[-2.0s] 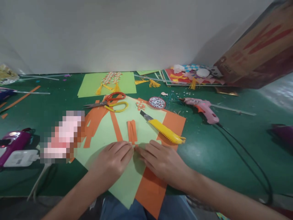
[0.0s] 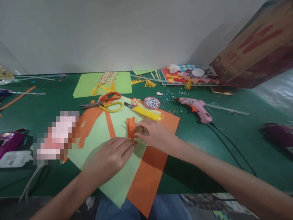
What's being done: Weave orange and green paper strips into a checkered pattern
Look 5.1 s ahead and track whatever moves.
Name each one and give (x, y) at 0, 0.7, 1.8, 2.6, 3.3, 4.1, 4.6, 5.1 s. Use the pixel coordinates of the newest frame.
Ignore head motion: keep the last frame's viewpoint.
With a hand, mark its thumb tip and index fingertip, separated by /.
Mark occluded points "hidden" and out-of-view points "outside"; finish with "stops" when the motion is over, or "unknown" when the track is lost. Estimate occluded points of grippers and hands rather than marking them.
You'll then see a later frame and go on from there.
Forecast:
pink hot glue gun: (197, 106) (197, 106) (197, 106) (197, 106) (197, 106) (197, 104) (186, 109) (161, 128)
left hand: (127, 149)/(133, 146) (133, 149)/(130, 143) (130, 149)/(133, 146) (133, 148)/(134, 148) (138, 151)/(136, 147) (135, 147)/(137, 146) (132, 146)/(136, 146) (132, 146)/(136, 146)
right hand: (136, 133)/(136, 131) (137, 146)/(135, 141) (144, 147)/(139, 146) (156, 146)/(156, 148) (148, 150)/(137, 151) (190, 109)/(203, 112) (187, 121)/(196, 117) (168, 137)/(172, 133)

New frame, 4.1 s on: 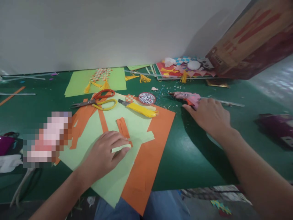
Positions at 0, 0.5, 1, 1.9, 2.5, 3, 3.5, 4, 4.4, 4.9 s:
pink hot glue gun: (190, 99) (179, 104) (154, 125) (154, 125) (154, 125) (172, 116) (183, 117) (189, 117) stops
left hand: (127, 147)/(129, 145) (124, 145)/(129, 145) (124, 145)/(129, 145) (124, 145)/(128, 145) (126, 149)/(129, 145) (127, 144)/(130, 147) (132, 142)/(131, 149) (134, 142)/(131, 149) (126, 149)/(132, 145) (120, 152)/(128, 147)
right hand: (183, 104)/(197, 107) (181, 117)/(189, 112) (162, 134)/(165, 130) (164, 135)/(167, 134) (162, 135)/(166, 133) (173, 128)/(183, 123) (183, 127)/(194, 123) (188, 127)/(200, 124) (189, 127)/(204, 126) (187, 128)/(203, 126)

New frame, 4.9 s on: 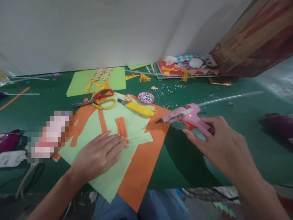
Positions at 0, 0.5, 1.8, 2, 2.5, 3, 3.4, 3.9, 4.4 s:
orange and green woven paper strips: (125, 139) (125, 138) (120, 139) (121, 139) (121, 139) (121, 139) (120, 139) stops
pink hot glue gun: (189, 116) (190, 116) (182, 116) (181, 117) (180, 117) (180, 117) (175, 118) (146, 124) (142, 126)
left hand: (117, 150)/(125, 145) (119, 145)/(127, 141) (115, 141)/(119, 139) (115, 139)/(119, 139) (114, 139)/(119, 139) (114, 139)/(121, 137) (117, 137)/(118, 138) (115, 137)/(115, 140) (114, 138)/(115, 141)
right hand: (184, 128)/(201, 126) (185, 129)/(202, 126) (179, 129)/(195, 125) (178, 129)/(194, 125) (177, 129)/(192, 126) (177, 129)/(192, 126) (172, 130)/(186, 126) (151, 135)/(157, 132) (148, 136)/(153, 135)

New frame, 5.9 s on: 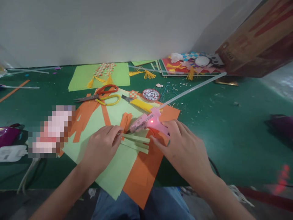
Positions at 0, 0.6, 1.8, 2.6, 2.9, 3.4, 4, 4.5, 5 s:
pink hot glue gun: (152, 122) (189, 114) (206, 124) stops
left hand: (120, 133)/(122, 132) (123, 133)/(123, 130) (117, 144)/(123, 142) (117, 144)/(125, 141) (117, 144)/(125, 141) (118, 144)/(125, 140) (119, 144)/(126, 140) (118, 144)/(126, 137) (121, 143)/(127, 137)
right hand: (155, 131)/(161, 129) (185, 124)/(198, 124) (133, 136)/(129, 138) (134, 137)/(130, 141) (134, 137)/(130, 141) (134, 138)/(131, 141) (143, 138)/(137, 138) (140, 140)/(136, 139) (140, 140)/(136, 139)

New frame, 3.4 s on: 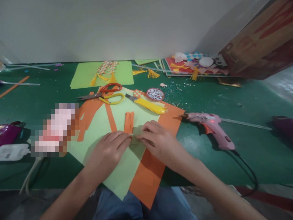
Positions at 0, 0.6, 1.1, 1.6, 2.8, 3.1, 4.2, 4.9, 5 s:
orange and green woven paper strips: (130, 134) (131, 134) (131, 134) (131, 134) (136, 134) (134, 130) (115, 108) (146, 133) (145, 133)
left hand: (124, 143)/(131, 139) (125, 143)/(132, 139) (124, 143)/(132, 137) (127, 142)/(133, 136) (129, 143)/(136, 134) (126, 136)/(133, 134) (108, 110)/(110, 105) (145, 131)/(144, 131) (143, 131)/(143, 131)
right hand: (140, 137)/(137, 140) (150, 137)/(143, 137) (147, 140)/(142, 138) (147, 139)/(142, 138) (146, 143)/(146, 145) (154, 142)/(148, 137) (132, 189)/(124, 181) (171, 134)/(163, 124) (167, 136)/(163, 127)

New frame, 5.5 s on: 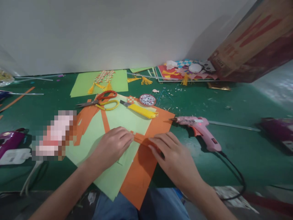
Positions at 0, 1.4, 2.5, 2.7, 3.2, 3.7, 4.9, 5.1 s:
pink hot glue gun: (200, 128) (200, 128) (166, 127) (162, 126) (161, 126) (161, 126) (186, 125) (190, 126)
left hand: (133, 140)/(134, 139) (135, 134)/(133, 139) (133, 133)/(131, 138) (133, 133)/(131, 138) (133, 133)/(132, 138) (133, 133)/(132, 138) (133, 133)/(136, 130) (132, 134)/(136, 130)
right hand: (153, 143)/(148, 140) (152, 136)/(148, 132) (165, 134)/(172, 133) (162, 135)/(168, 133) (164, 135)/(168, 133) (164, 135)/(167, 135) (179, 134)/(190, 131) (182, 135)/(194, 132)

